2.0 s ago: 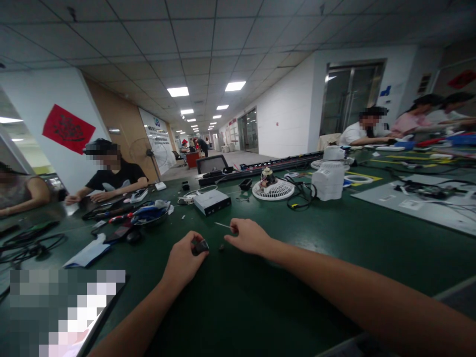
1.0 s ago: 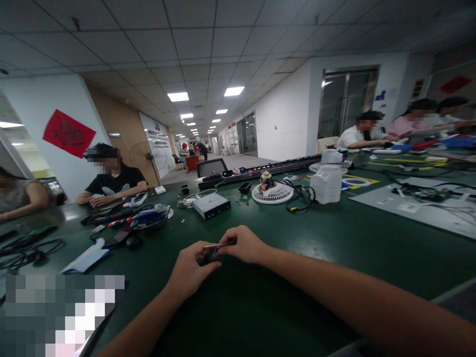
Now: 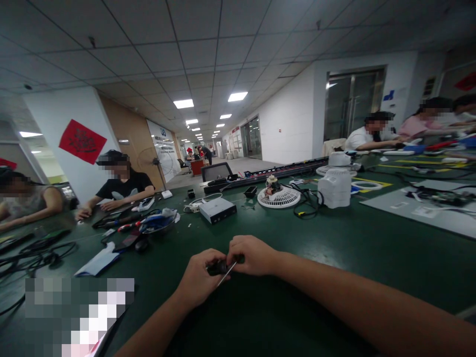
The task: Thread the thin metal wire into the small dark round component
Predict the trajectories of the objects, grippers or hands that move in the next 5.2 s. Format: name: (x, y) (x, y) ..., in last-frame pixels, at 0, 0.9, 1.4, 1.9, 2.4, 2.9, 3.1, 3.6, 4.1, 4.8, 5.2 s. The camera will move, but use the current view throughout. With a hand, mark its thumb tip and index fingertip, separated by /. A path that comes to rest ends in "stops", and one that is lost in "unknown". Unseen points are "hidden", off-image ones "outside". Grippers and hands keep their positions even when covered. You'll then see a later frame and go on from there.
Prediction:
dark cylindrical component body: (215, 268) (215, 266) (207, 259) (210, 262) (207, 259) (206, 257) (211, 261) (214, 261) (217, 264) (214, 261) (210, 260)
thin metal wire-like tool with dark handle: (231, 268) (226, 259) (229, 252) (229, 256) (235, 245) (227, 246) (226, 243) (225, 249) (230, 243) (227, 243) (231, 252)
small round metal cap: (224, 267) (225, 265) (214, 257) (217, 262) (233, 270) (232, 254) (225, 254) (223, 259) (225, 262) (223, 260) (218, 258)
left hand: (229, 277)/(229, 264) (228, 276)/(227, 262) (214, 263)/(213, 255) (214, 266)/(216, 259) (207, 263)/(211, 255) (211, 262)/(211, 251) (221, 266)/(217, 255) (228, 273)/(224, 254) (227, 274)/(225, 259) (223, 269)/(222, 258) (219, 265)/(216, 255)
right hand: (230, 269)/(229, 267) (226, 269)/(230, 259) (236, 252)/(232, 253) (235, 256)/(230, 257) (234, 250)/(240, 249) (232, 252)/(232, 254) (227, 251)/(224, 249) (224, 262)/(227, 252) (226, 263)/(230, 260) (229, 250)/(230, 246) (237, 253)/(235, 253)

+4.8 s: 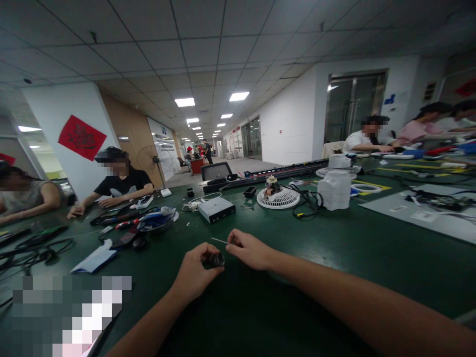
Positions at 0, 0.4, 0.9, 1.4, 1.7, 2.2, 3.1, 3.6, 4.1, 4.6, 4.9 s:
thin metal wire-like tool with dark handle: (226, 243) (230, 252) (232, 251) (224, 239) (223, 243) (234, 237) (233, 238) (232, 239) (229, 243) (231, 241) (233, 239)
left hand: (221, 269)/(220, 257) (217, 264)/(215, 254) (217, 265)/(217, 257) (210, 261)/(211, 252) (210, 261)/(210, 251) (223, 271)/(222, 256) (226, 270)/(228, 256) (224, 262)/(230, 248) (226, 267)/(232, 253) (226, 272)/(226, 261) (217, 261)/(215, 251)
right hand: (227, 250)/(229, 246) (235, 253)/(234, 253) (237, 252)/(235, 253) (224, 258)/(231, 253) (222, 258)/(231, 255) (231, 256)/(241, 253) (229, 260)/(242, 252) (226, 257)/(240, 252) (229, 256)/(240, 256) (223, 265)/(231, 261) (236, 243)/(236, 246)

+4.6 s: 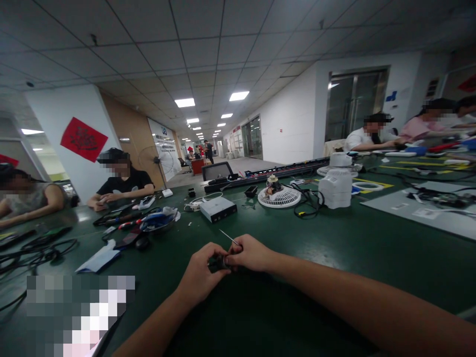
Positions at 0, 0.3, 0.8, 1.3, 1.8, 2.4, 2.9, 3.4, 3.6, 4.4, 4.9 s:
dark cylindrical component body: (216, 264) (212, 255) (213, 258) (214, 261) (214, 259) (208, 256) (213, 257) (217, 263) (216, 265) (214, 258) (211, 256)
thin metal wire-like tool with dark handle: (232, 240) (235, 239) (232, 251) (232, 254) (232, 255) (230, 241) (232, 241) (229, 248) (230, 253) (233, 238) (231, 249)
small round metal cap: (225, 262) (218, 254) (220, 257) (222, 259) (221, 258) (227, 262) (226, 252) (225, 260) (227, 263) (222, 256) (220, 255)
left hand: (227, 272)/(227, 260) (219, 260)/(217, 251) (217, 263)/(220, 255) (220, 266)/(223, 255) (216, 265)/(223, 252) (211, 260)/(213, 246) (219, 264)/(221, 250) (226, 270)/(223, 256) (226, 271)/(225, 261) (220, 263)/(214, 256) (217, 261)/(212, 255)
right hand: (224, 264)/(232, 260) (238, 242)/(237, 245) (237, 252)/(230, 252) (237, 256)/(230, 255) (238, 257)/(231, 257) (228, 256)/(231, 248) (228, 254)/(227, 250) (226, 262)/(228, 255) (227, 265)/(229, 257) (231, 251)/(230, 244) (235, 252)/(231, 253)

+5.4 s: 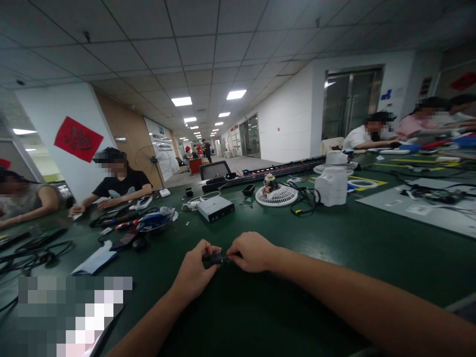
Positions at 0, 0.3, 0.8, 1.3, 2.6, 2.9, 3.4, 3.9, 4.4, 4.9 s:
thin metal wire-like tool with dark handle: (231, 255) (232, 249) (228, 250) (227, 249) (230, 245) (230, 247) (231, 246) (232, 253) (229, 253) (227, 246)
small round metal cap: (224, 259) (235, 276) (226, 259) (224, 259) (218, 252) (218, 254) (220, 256) (227, 261) (229, 264) (222, 254)
right hand: (233, 257)/(230, 259) (233, 251)/(237, 251) (229, 264)/(226, 257) (225, 258)/(225, 257) (234, 247)/(228, 247) (233, 251)/(227, 250) (233, 249)/(228, 248) (234, 255)/(228, 256) (229, 267)/(231, 258) (224, 254)/(221, 252)

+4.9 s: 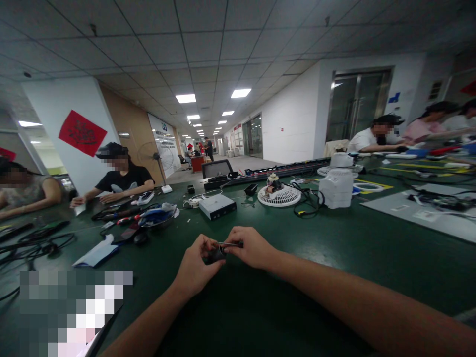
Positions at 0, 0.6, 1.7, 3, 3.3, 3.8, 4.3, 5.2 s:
thin metal wire-like tool with dark handle: (228, 244) (229, 250) (232, 248) (232, 252) (231, 252) (229, 247) (232, 233) (229, 242)
left hand: (222, 261)/(213, 252) (224, 267)/(215, 258) (217, 261)/(210, 253) (219, 263)/(213, 255) (214, 262)/(213, 256) (209, 255)/(206, 253) (218, 258)/(214, 254) (223, 268)/(215, 260)
right hand: (226, 252)/(222, 251) (226, 261)/(229, 255) (236, 251)/(229, 251) (237, 253)/(230, 254) (236, 251)/(233, 252) (227, 260)/(231, 255) (229, 251)/(223, 245) (227, 264)/(230, 254)

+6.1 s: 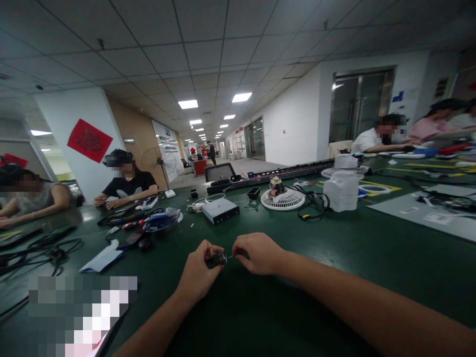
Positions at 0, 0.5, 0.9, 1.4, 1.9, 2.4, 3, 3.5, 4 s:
thin metal wire-like tool with dark handle: (234, 256) (236, 252) (241, 246) (238, 239) (236, 238) (233, 242) (234, 251) (236, 258) (236, 257)
small round metal cap: (224, 258) (225, 260) (241, 269) (229, 258) (229, 262) (227, 260) (222, 257) (224, 259) (236, 270)
left hand: (221, 264)/(214, 259) (221, 266)/(216, 261) (214, 260)/(209, 256) (228, 269)/(220, 261) (229, 270)/(223, 263) (227, 268)/(223, 261) (220, 265)/(214, 260) stops
right hand: (240, 257)/(235, 257) (241, 255)/(239, 253) (242, 273)/(245, 263) (232, 262)/(228, 257) (232, 262)/(232, 256) (229, 261)/(230, 254) (239, 254)/(232, 253) (239, 259)/(234, 261) (241, 257)/(236, 258)

